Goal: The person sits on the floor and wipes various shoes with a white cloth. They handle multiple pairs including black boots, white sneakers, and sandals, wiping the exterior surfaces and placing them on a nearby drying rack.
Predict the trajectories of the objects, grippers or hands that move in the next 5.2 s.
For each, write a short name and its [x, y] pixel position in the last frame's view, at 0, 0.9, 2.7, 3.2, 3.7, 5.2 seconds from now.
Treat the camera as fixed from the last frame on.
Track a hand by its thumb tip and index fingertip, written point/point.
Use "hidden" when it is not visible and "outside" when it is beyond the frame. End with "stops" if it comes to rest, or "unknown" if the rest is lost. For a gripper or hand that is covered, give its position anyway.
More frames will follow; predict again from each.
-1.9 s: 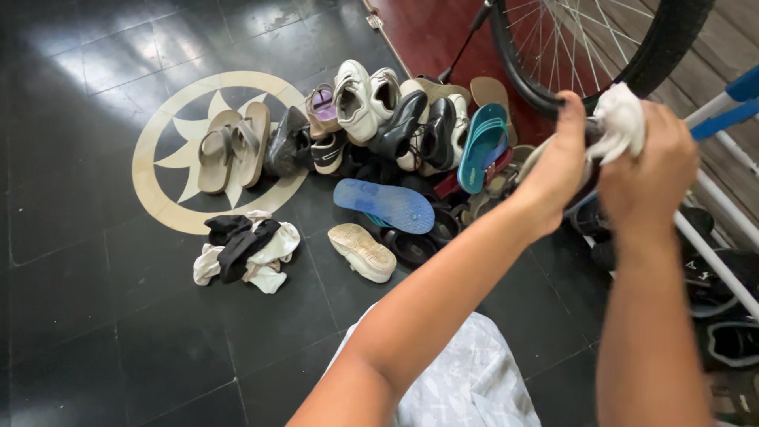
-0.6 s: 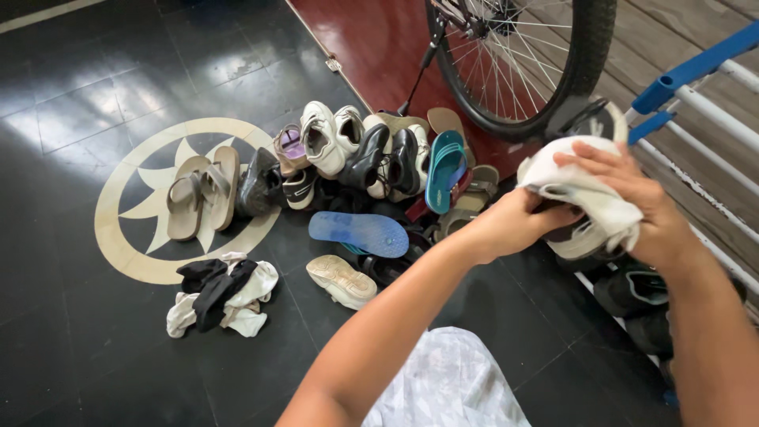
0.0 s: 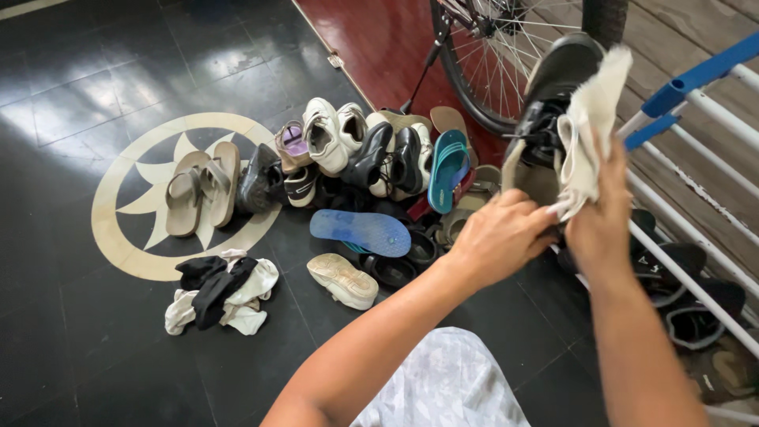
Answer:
white cloth: [589, 130] [604, 219] hidden [528, 228] [444, 201] [460, 222]
black sneaker with white sole: [548, 125] [561, 176] hidden hidden hidden hidden
black leather strap shoe: [413, 241] [413, 241] [413, 241] [413, 241] [413, 241] [427, 226]
white velcro sneaker: [324, 136] [324, 136] [324, 136] [324, 136] [304, 125] [356, 174]
left hand: [552, 243]/[547, 223] [544, 181]/[569, 188] [620, 289]/[649, 257] [433, 222]/[423, 196] [322, 165]/[309, 148] [359, 216]/[350, 195]
right hand: [562, 178]/[582, 133] [571, 234]/[609, 216] unknown

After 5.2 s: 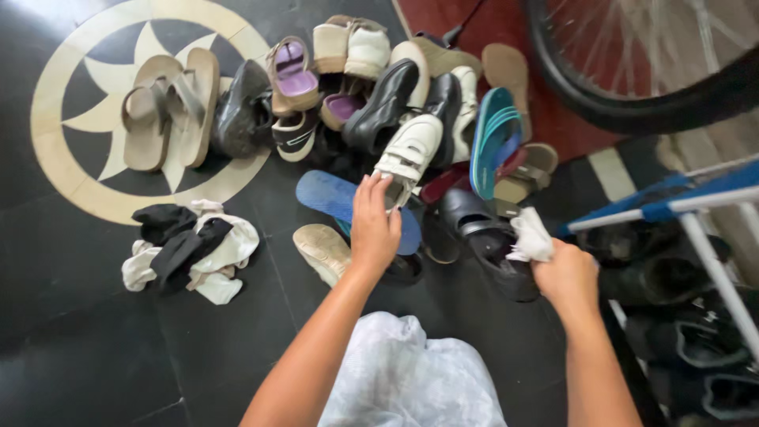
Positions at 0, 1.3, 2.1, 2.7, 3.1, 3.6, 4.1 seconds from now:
white cloth: [529, 237] outside outside [673, 301] [650, 333] outside outside
black leather strap shoe: [489, 243] [632, 401] [585, 289] [615, 261] [566, 173] [682, 283] [584, 219]
white velcro sneaker: [406, 160] [417, 180] stops
left hand: [394, 211]/[387, 180] [647, 419]/[652, 363] [551, 307]/[553, 260] [606, 262]/[594, 208] [546, 214]/[538, 180] [634, 252]/[715, 285] [535, 207]/[621, 232]
right hand: [536, 251]/[538, 249] outside outside [742, 355]/[657, 297] [637, 395]/[630, 332] outside outside

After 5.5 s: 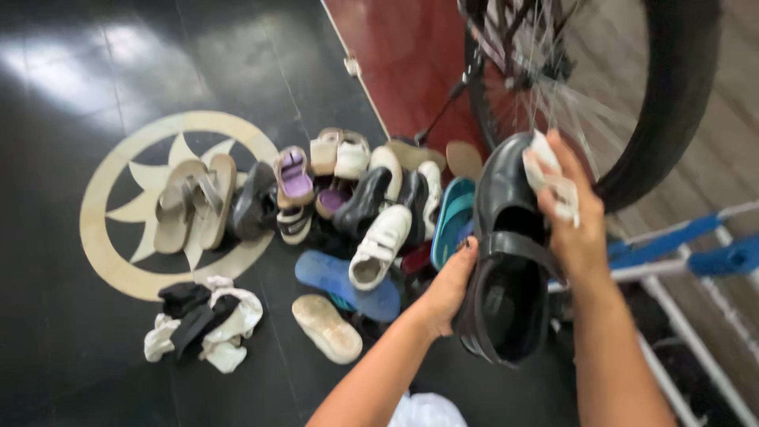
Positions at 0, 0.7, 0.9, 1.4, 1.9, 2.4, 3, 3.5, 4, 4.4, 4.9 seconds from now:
white cloth: [551, 178] [648, 140] [624, 159] [604, 109] [559, 102] [495, 150] [650, 118] [634, 193] outside outside outside
black leather strap shoe: [510, 249] [574, 189] [550, 136] [557, 106] [535, 106] [497, 97] [560, 202] [567, 158] outside outside outside
left hand: [467, 240]/[504, 248] [526, 167]/[567, 189] [500, 120]/[541, 128] [551, 154]/[513, 104] [520, 161]/[492, 116] [475, 128]/[460, 105] [534, 173]/[573, 207] [514, 157]/[568, 186] [718, 285]/[745, 289] outside outside
right hand: [541, 191]/[555, 143] [654, 134]/[627, 115] [635, 153]/[596, 149] [599, 74]/[636, 2] [566, 107]/[580, 47] [497, 188]/[487, 135] [672, 163]/[649, 118] [637, 239]/[631, 175] outside outside outside

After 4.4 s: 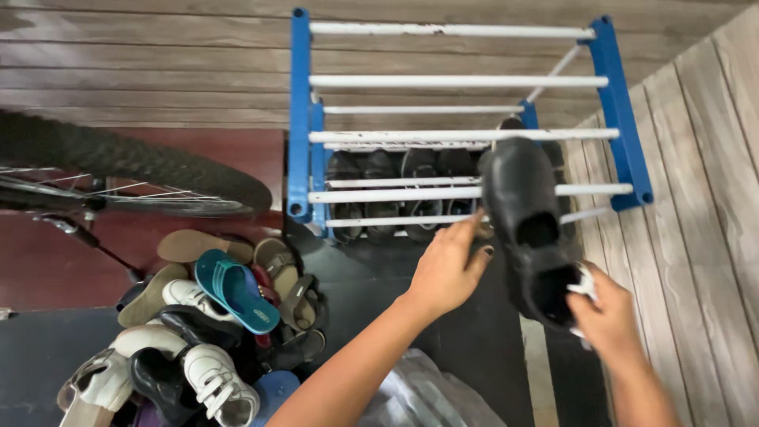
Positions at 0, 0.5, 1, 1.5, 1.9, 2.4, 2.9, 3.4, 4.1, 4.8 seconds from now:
white cloth: [582, 297] [687, 204] [673, 112] [399, 158] [218, 300] [213, 315] [193, 330] [197, 264] outside outside
black leather strap shoe: [530, 231] [634, 141] [598, 88] hidden hidden hidden hidden hidden hidden hidden
white velcro sneaker: [221, 384] [221, 384] [221, 384] [221, 384] [221, 384] [221, 363] [205, 343] [152, 306] [105, 396] outside
left hand: [487, 254]/[480, 212] [490, 212]/[503, 159] [492, 187]/[496, 120] [401, 229]/[383, 186] [236, 342]/[206, 320] [234, 385]/[203, 385] [190, 374]/[171, 361] [100, 378]/[127, 323] outside/[89, 395] outside
right hand: [573, 296]/[572, 263] [667, 221]/[667, 195] [651, 119]/[674, 107] [408, 169]/[406, 156] [223, 302]/[210, 285] [218, 317]/[206, 300] [203, 347]/[182, 320] [195, 295]/[172, 274] outside outside

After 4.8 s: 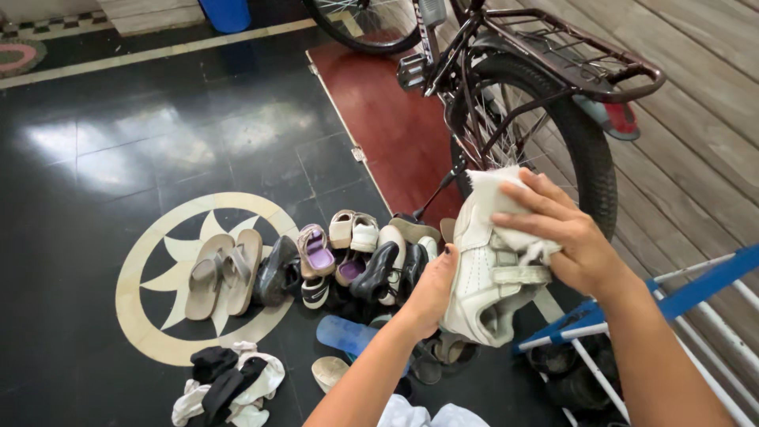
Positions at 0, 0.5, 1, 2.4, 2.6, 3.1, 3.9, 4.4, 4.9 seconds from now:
white cloth: [510, 211] [504, 220] [503, 261] [420, 239] [487, 277] [424, 199] [490, 205] [475, 209] [496, 195]
white velcro sneaker: [496, 267] [457, 260] [458, 226] [418, 216] [423, 237] [451, 242] [488, 275] [474, 273] [443, 260]
left hand: [450, 247]/[482, 252] [419, 242]/[482, 255] [436, 236]/[477, 242] [415, 235]/[405, 217] [402, 233]/[398, 221] [431, 246]/[428, 227] [460, 259]/[476, 250] [437, 250]/[468, 254] [411, 250]/[450, 253]
right hand: [545, 234]/[520, 212] [507, 253]/[493, 216] [504, 269]/[501, 223] [440, 248]/[416, 223] [508, 283]/[482, 268] [485, 218]/[447, 208] [525, 212]/[484, 204] [515, 223]/[476, 209] [536, 224]/[498, 205]

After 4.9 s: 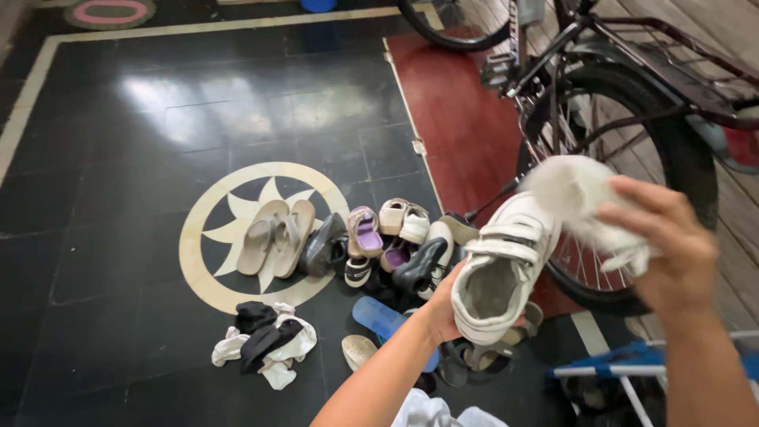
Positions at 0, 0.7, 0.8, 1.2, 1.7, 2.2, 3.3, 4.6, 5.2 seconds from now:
white cloth: [589, 208] [500, 307] [501, 296] [575, 236] [713, 318] outside [511, 274] [469, 283] [481, 307]
white velcro sneaker: [504, 267] [465, 239] [472, 243] [532, 256] [615, 252] outside hidden hidden hidden
white velcro sneaker: [415, 224] [415, 224] [415, 224] [415, 224] [415, 224] [415, 224] [415, 224] [408, 203] [411, 231]
glossy black shoe: [420, 264] [420, 264] [420, 264] [420, 264] [420, 264] [420, 264] [406, 246] hidden hidden
left hand: [473, 250]/[515, 261] [448, 244]/[486, 241] [453, 246]/[489, 245] [497, 248]/[538, 255] [580, 275]/[569, 252] outside [425, 274]/[414, 245] [410, 214]/[413, 199] [391, 268]/[393, 264]
right hand: [629, 247]/[591, 219] [517, 316]/[498, 286] [520, 302]/[506, 274] [588, 271]/[579, 229] [648, 346]/[698, 313] outside [506, 286]/[519, 265] [468, 292]/[473, 278] [480, 318]/[484, 301]

